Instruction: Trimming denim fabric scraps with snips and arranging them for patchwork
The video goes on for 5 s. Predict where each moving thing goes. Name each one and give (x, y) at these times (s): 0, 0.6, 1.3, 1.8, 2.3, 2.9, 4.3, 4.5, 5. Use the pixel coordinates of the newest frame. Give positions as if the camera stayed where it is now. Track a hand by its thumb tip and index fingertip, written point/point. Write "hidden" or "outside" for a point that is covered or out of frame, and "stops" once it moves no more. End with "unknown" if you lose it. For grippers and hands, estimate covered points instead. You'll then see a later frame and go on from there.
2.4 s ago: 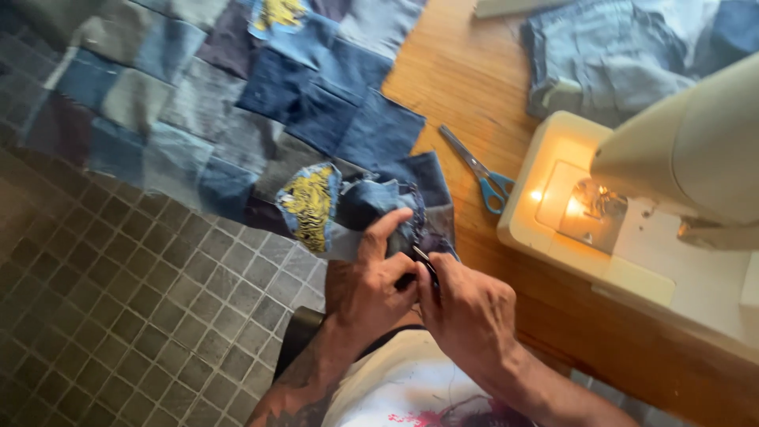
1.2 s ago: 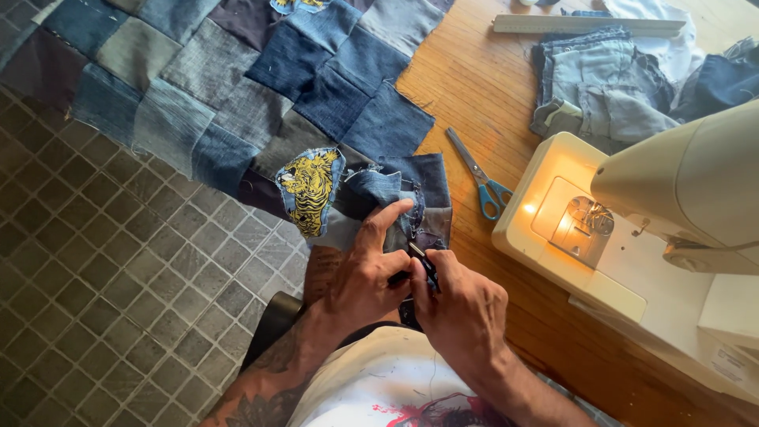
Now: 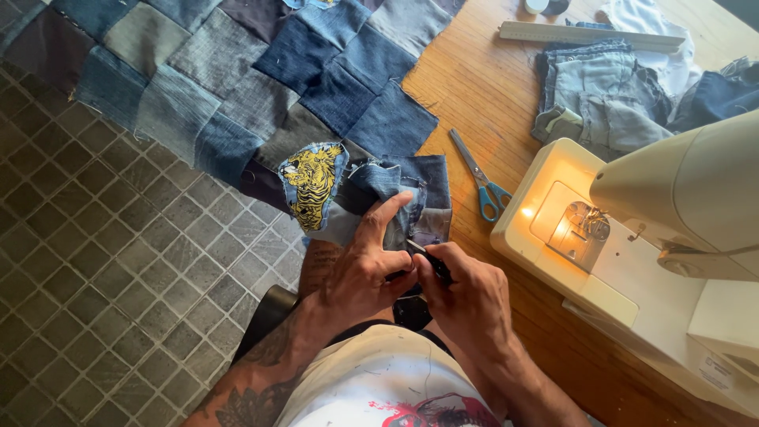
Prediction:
dark blue thread snips: (432, 261) (453, 251) (453, 250) (441, 261) (443, 259) (444, 260) (447, 257) (448, 256) (456, 249)
frayed blue denim square: (383, 190) (412, 191) (413, 188) (415, 188) (417, 188) (417, 187) (413, 183) (413, 183) (402, 177)
purple and blue denim scrap: (400, 236) (414, 244) (416, 243) (412, 241) (413, 241) (413, 241) (415, 242) (415, 241) (411, 237)
left hand: (422, 265)/(406, 269) (434, 269)/(417, 269) (437, 269)/(422, 277) (435, 263)/(419, 266) (436, 263)/(419, 265) (437, 264)/(414, 271) (439, 269)/(424, 271) stops
right hand: (419, 261)/(429, 259) (440, 250)/(435, 256) (442, 252)/(438, 256) (435, 267)/(446, 252) (438, 264)/(447, 254) (435, 264)/(444, 254) (438, 257)/(447, 250) (437, 256)/(445, 249) (446, 255)/(453, 249)

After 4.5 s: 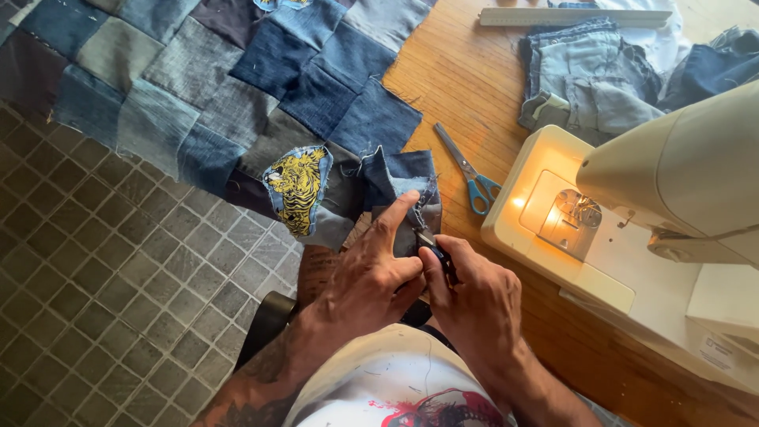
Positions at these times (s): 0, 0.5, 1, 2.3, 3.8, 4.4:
dark blue thread snips: (438, 253) (446, 245) (460, 249) hidden (487, 167) (370, 151)
frayed blue denim square: (396, 181) (384, 177) (376, 159) (396, 192) (414, 200) (328, 170)
purple and blue denim scrap: (406, 240) (401, 235) (395, 220) (454, 124) (481, 74) (481, 74)
left hand: (429, 267)/(414, 270) (425, 267)/(412, 272) (366, 200)/(366, 218) (377, 162)/(365, 147) (411, 154)/(388, 169) (298, 123)/(289, 117)
right hand: (426, 254)/(435, 246) (436, 252)/(443, 245) (416, 240)/(448, 255) (476, 265)/(458, 274) (439, 166)/(435, 162) (348, 147)/(363, 147)

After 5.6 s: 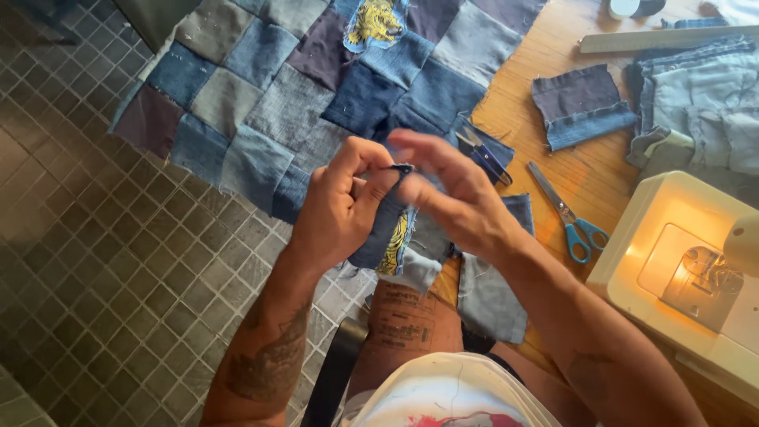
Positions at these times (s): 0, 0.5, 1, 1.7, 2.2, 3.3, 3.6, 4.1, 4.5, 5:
teal-handled scissors: (568, 217) (568, 217) (568, 217) (568, 217) (568, 217) (551, 205) (535, 199) (550, 191) (525, 272) outside
frayed blue denim square: (382, 219) (399, 204) (403, 200) (405, 184) (406, 247) (436, 298) (490, 326) (492, 306) stops
left hand: (391, 171)/(385, 167) (413, 157)/(400, 160) (418, 148)/(401, 155) (373, 136)/(369, 133) (361, 227)/(352, 222) (430, 264)/(427, 250) (509, 301)/(506, 273) (504, 298)/(494, 279) (501, 316)/(496, 264) (497, 262)/(497, 264)
right hand: (398, 191)/(390, 141) (427, 194)/(448, 201) (475, 195)/(476, 192) (428, 184)/(434, 180) (445, 208)/(430, 196) (554, 229)/(566, 216) (554, 226)/(554, 213) (550, 229)/(562, 181) (537, 313)/(531, 263) outside

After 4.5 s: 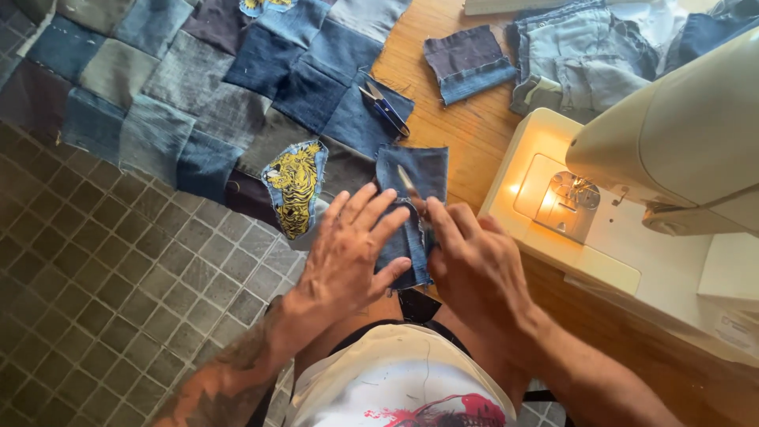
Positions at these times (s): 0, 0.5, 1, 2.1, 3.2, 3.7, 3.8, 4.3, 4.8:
teal-handled scissors: (420, 208) (444, 359) (445, 358) (435, 354) (432, 330) stops
frayed blue denim square: (403, 249) (402, 252) (390, 247) (387, 237) (392, 240) stops
left hand: (412, 260)/(405, 212) (405, 209)/(403, 210) (411, 216)/(415, 199) (423, 277)/(419, 273) (415, 288)/(424, 288) (416, 286)/(423, 288) (416, 285)/(423, 288) (424, 289)/(426, 293) (419, 294)/(429, 290)
right hand: (439, 250)/(427, 200) (451, 392)/(434, 379) (448, 392)/(432, 363) (441, 404)/(423, 371) (435, 371)/(420, 341) (428, 374)/(417, 345) (428, 376)/(417, 347) (432, 368)/(416, 339) (432, 367)/(418, 339)

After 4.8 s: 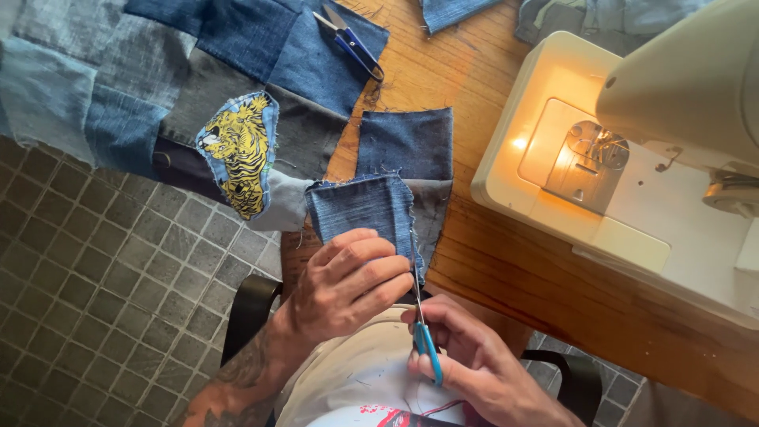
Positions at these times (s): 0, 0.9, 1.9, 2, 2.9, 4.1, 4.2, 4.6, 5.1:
frayed blue denim square: (364, 222) (366, 225) (381, 227) (381, 227) (379, 230) (384, 231) (385, 232) (385, 236) (384, 238)
left hand: (399, 284)/(412, 276) (392, 300)/(408, 286) (399, 284)/(417, 263) (399, 285)/(418, 265) (412, 304)/(420, 274) (405, 270)/(419, 248) (407, 271)/(420, 251) (402, 273)/(421, 254) (402, 278)/(420, 260)

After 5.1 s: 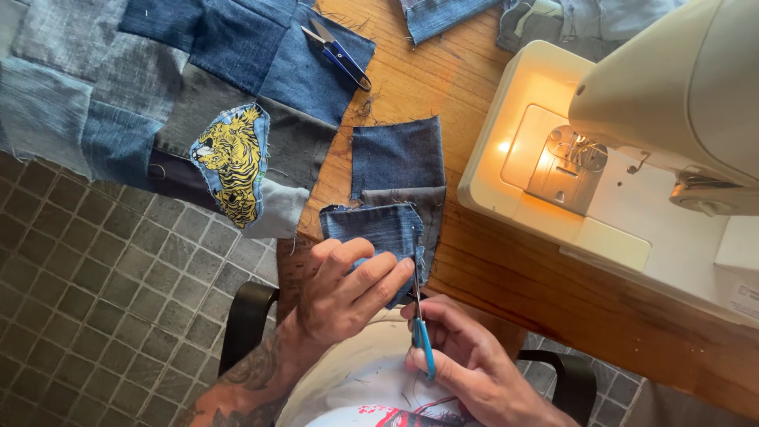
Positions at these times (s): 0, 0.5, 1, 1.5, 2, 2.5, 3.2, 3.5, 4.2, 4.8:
teal-handled scissors: (419, 311) (417, 309) (421, 322) (445, 338) (462, 339) (467, 332) (472, 317) (472, 315) (478, 314) (474, 306)
frayed blue denim square: (374, 242) (377, 246) (379, 264) (412, 282) (413, 279) (422, 286) (424, 284) (429, 281) (443, 289) (446, 289)
left hand: (391, 281)/(409, 262) (394, 293)/(409, 271) (367, 305)/(390, 192) (424, 273)/(407, 258) (433, 286)/(411, 239) (435, 298)/(414, 244) (446, 296)/(426, 240) (443, 275)/(422, 233) (452, 284)/(422, 229) (450, 286)/(404, 225)
right hand: (412, 355)/(400, 318) (410, 354)/(402, 316) (419, 368)/(403, 330) (455, 392)/(430, 348) (489, 387)/(442, 335) (486, 381)/(452, 326) (504, 368)/(460, 321) (493, 358)/(461, 322) (498, 367)/(463, 320) (503, 350)/(462, 317)

